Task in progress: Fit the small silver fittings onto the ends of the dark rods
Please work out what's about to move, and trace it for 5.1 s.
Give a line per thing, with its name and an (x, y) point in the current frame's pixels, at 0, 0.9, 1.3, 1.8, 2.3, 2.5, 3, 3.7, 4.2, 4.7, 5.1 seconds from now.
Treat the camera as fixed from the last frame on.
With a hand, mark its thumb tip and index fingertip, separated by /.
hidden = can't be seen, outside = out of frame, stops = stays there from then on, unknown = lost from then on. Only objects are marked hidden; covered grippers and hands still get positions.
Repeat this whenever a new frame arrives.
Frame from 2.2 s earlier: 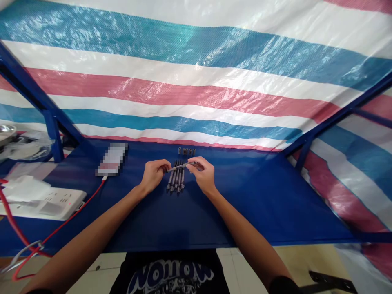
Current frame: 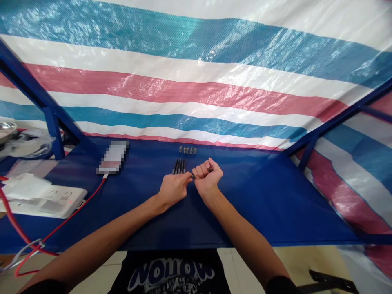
dark pen-like rod: (190, 177) (191, 178) (192, 178) (189, 184) (191, 169) (190, 170) (181, 167) (181, 169) stops
small silvery cap: hidden hidden hidden (205, 171) (209, 164) (204, 164) hidden hidden hidden hidden hidden
left hand: (190, 179)/(189, 183) (192, 179)/(187, 188) (192, 179)/(191, 183) (196, 199)/(184, 188) (185, 171)/(186, 174) (187, 177)/(183, 181) (181, 168)/(177, 170) (180, 170)/(180, 170) (179, 172)/(177, 173) (181, 167)/(177, 177) (183, 170)/(174, 179)
right hand: (209, 157)/(208, 168) (208, 156)/(207, 168) (212, 158)/(212, 168) (203, 156)/(203, 169) (212, 155)/(212, 166) (206, 155)/(204, 160) (185, 169)/(185, 171) (186, 170)/(184, 170) (185, 169)/(192, 179) (186, 171)/(185, 171) (186, 173)/(186, 171)

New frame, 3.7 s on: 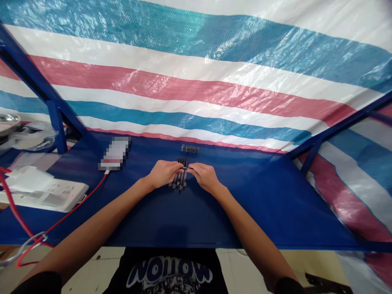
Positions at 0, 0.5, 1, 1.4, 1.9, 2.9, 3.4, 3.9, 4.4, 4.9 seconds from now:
left hand: (182, 169)/(182, 169) (181, 171)/(179, 172) (183, 166)/(179, 176) (185, 170)/(176, 178) (186, 173)/(173, 180) (183, 173)/(178, 178) (182, 172)/(182, 173) (181, 174)/(183, 172) (181, 172)/(181, 172) (177, 173)/(180, 172)
right hand: (188, 169)/(186, 170) (188, 168)/(193, 179) (188, 170)/(187, 170) (188, 172)/(188, 171) (189, 172)/(192, 176) (189, 172)/(188, 172) (188, 171)/(188, 172) (191, 171)/(194, 181) (189, 170)/(190, 178) (189, 170)/(195, 182)

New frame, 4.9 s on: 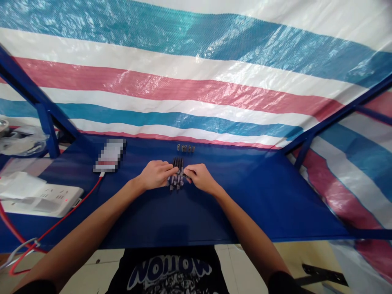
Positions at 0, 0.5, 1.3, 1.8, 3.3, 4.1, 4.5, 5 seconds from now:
right hand: (185, 169)/(192, 181) (180, 173)/(180, 170) (181, 171)/(187, 181) (181, 169)/(188, 181) (177, 173)/(177, 171) (180, 170)/(182, 181) (182, 170)/(179, 170) (181, 173)/(179, 172)

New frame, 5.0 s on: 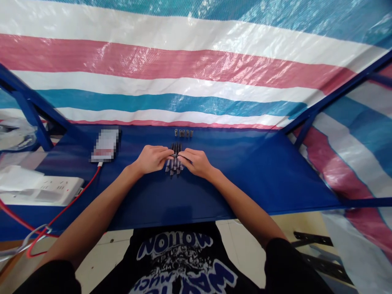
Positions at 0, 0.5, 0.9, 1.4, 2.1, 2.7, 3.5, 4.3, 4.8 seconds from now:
dark pen-like rod: (173, 154) (172, 155) (170, 153) (171, 154) (170, 153) (170, 152) (169, 154) (162, 147) (168, 154)
small silvery cap: (184, 158) (187, 157) (186, 155) (185, 159) (185, 160) (189, 155) (186, 155) (191, 149) (187, 156)
left hand: (171, 155)/(172, 155) (169, 154)/(170, 154) (167, 153)/(167, 153) (166, 153)/(166, 153) (165, 152)/(166, 153) (165, 152)/(167, 153) (166, 153)/(169, 153) (160, 147)/(161, 147) (166, 154)/(169, 153)
right hand: (179, 158)/(177, 158) (178, 154)/(182, 165) (178, 154)/(182, 165) (177, 153)/(189, 164) (181, 149)/(193, 164) (181, 154)/(191, 164) (183, 158)/(194, 164) (192, 151)/(203, 161) (186, 158)/(198, 166)

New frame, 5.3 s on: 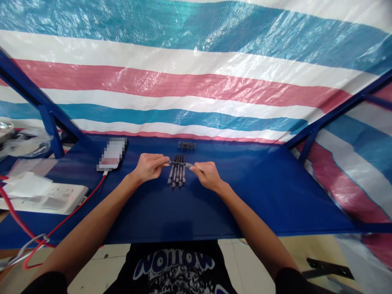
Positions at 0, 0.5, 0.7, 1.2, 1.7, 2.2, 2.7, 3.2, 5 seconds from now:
dark pen-like rod: (170, 163) (172, 166) (170, 163) (162, 157) (167, 164) (170, 171) (174, 171) (177, 173) hidden
small silvery cap: (190, 165) (191, 166) (191, 165) (199, 156) (201, 156) (200, 160) (199, 162) (200, 146) (198, 146)
left hand: (166, 162)/(168, 162) (169, 164)/(171, 164) (169, 164)/(171, 163) (163, 157)/(160, 159) (170, 165)/(161, 170) (176, 166)/(165, 172) (180, 169)/(169, 175) (182, 170)/(172, 175) unknown
right hand: (191, 167)/(203, 176) (192, 166)/(202, 176) (191, 167)/(202, 176) (199, 157)/(195, 156) (200, 159)/(195, 156) (202, 163)/(195, 160) (198, 161)/(196, 163) (201, 146)/(198, 144) (175, 174)/(173, 169)

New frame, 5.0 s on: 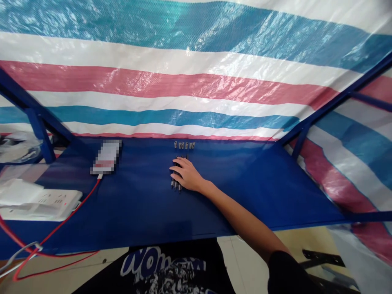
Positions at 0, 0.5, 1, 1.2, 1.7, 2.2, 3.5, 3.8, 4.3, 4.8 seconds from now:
right hand: (173, 175)/(171, 170) (174, 174)/(171, 170) (181, 162)/(178, 159) (188, 156)/(186, 153) (189, 161)/(187, 157) (195, 156)/(192, 156) (188, 158)/(185, 157) (186, 159)/(184, 160) stops

